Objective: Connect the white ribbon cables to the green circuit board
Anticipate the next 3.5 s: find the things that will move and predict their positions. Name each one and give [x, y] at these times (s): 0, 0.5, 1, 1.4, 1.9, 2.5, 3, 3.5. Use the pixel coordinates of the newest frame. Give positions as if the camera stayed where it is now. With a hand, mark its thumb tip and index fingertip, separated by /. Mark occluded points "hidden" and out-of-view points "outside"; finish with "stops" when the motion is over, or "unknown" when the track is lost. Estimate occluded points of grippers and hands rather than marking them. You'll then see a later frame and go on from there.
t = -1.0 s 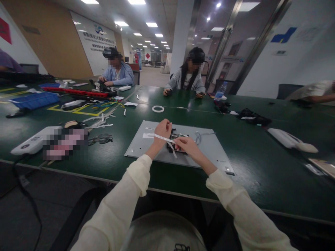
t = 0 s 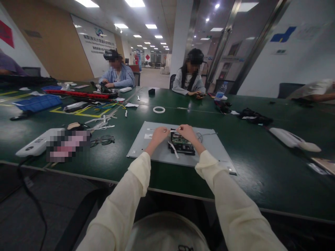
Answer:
grey metal display panel: [181, 146] [181, 146] [181, 146] [181, 146] [181, 146] [179, 146] [184, 145] [217, 143]
green circuit board in black frame: [182, 143] [182, 143] [182, 143] [182, 143] [182, 143] [181, 143] [184, 142] [212, 135]
white ribbon strip: [173, 130] [172, 132] [172, 132] [172, 133] [172, 133] [166, 134] stops
left hand: [170, 130]/[168, 135] [169, 133]/[168, 136] [170, 133]/[166, 134] [166, 134]/[164, 131] [164, 133]/[163, 131] [157, 132]/[158, 130] [158, 129]/[160, 128] [162, 131]/[163, 132]
right hand: [178, 129]/[179, 132] [176, 132]/[178, 135] [176, 133]/[178, 134] [177, 133]/[178, 134] [182, 133]/[180, 130] [168, 163]/[161, 153] [169, 156]/[167, 146] [192, 135]/[194, 131]

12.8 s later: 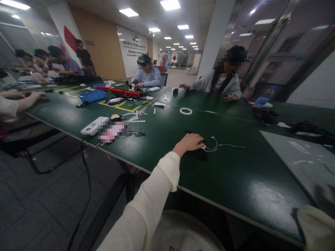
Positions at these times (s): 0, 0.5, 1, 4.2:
white ribbon strip: hidden hidden [247, 135] [189, 142]

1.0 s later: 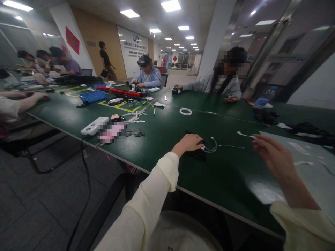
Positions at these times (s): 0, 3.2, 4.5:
white ribbon strip: [247, 135] [189, 142] [188, 143]
right hand: [259, 139]/[256, 137] [189, 140]/[185, 130] [198, 144]/[191, 137]

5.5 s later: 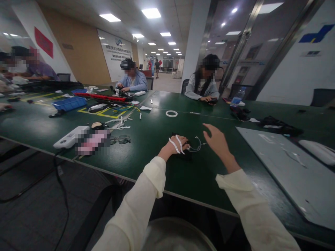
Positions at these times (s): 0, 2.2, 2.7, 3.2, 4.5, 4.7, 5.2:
grey metal display panel: [291, 167] [287, 167] [278, 168] [252, 160] [217, 154] stops
green circuit board in black frame: [181, 146] [182, 147] [181, 141] [182, 137] [176, 141] stops
white ribbon strip: [294, 156] [294, 156] [294, 156] [294, 156] [203, 138] stops
white ribbon strip: [174, 145] [172, 149] [170, 145] [167, 141] [163, 144] stops
white ribbon strip: [180, 144] [179, 147] [177, 143] [174, 138] [170, 141] stops
left hand: [189, 146]/[188, 141] [191, 163]/[191, 140] [191, 156]/[189, 133] [190, 150]/[188, 126] [182, 153]/[180, 133] stops
right hand: [206, 133]/[205, 125] [246, 149]/[251, 149] [232, 149]/[235, 146] [212, 155]/[211, 147] [208, 139]/[207, 141] stops

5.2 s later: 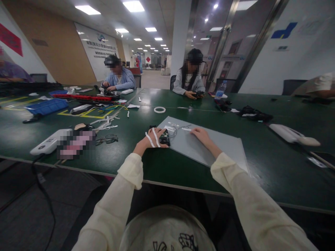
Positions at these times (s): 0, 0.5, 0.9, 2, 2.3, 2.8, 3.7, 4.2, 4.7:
grey metal display panel: [199, 144] [186, 143] [185, 144] [177, 143] stops
green circuit board in black frame: [161, 136] [169, 139] [172, 138] [167, 138] [177, 139] [179, 137] [178, 141] stops
white ribbon strip: [186, 130] [185, 126] [209, 122] [207, 125] [206, 123] [205, 122] [201, 125] [200, 124] [189, 129]
white ribbon strip: [149, 139] [157, 140] [158, 134] [147, 142] [156, 143] [157, 145] [156, 147] [156, 147] [154, 146]
white ribbon strip: [155, 137] [164, 138] [165, 132] [154, 141] [163, 141] [163, 142] [162, 143] [163, 143] [160, 141]
left hand: [167, 148]/[166, 130] [174, 152]/[176, 131] [176, 140]/[176, 124] [166, 148]/[164, 131] [173, 149]/[174, 132] [175, 148]/[174, 130] [175, 150]/[172, 133] [175, 151]/[172, 133] [173, 141]/[171, 127]
right hand: [192, 131]/[191, 133] [188, 126]/[188, 129] [203, 130]/[206, 124] [200, 134]/[205, 126] [201, 133]/[205, 126] [200, 133]/[203, 126] [197, 136]/[198, 128] [195, 134]/[198, 126] [197, 130]/[192, 134]

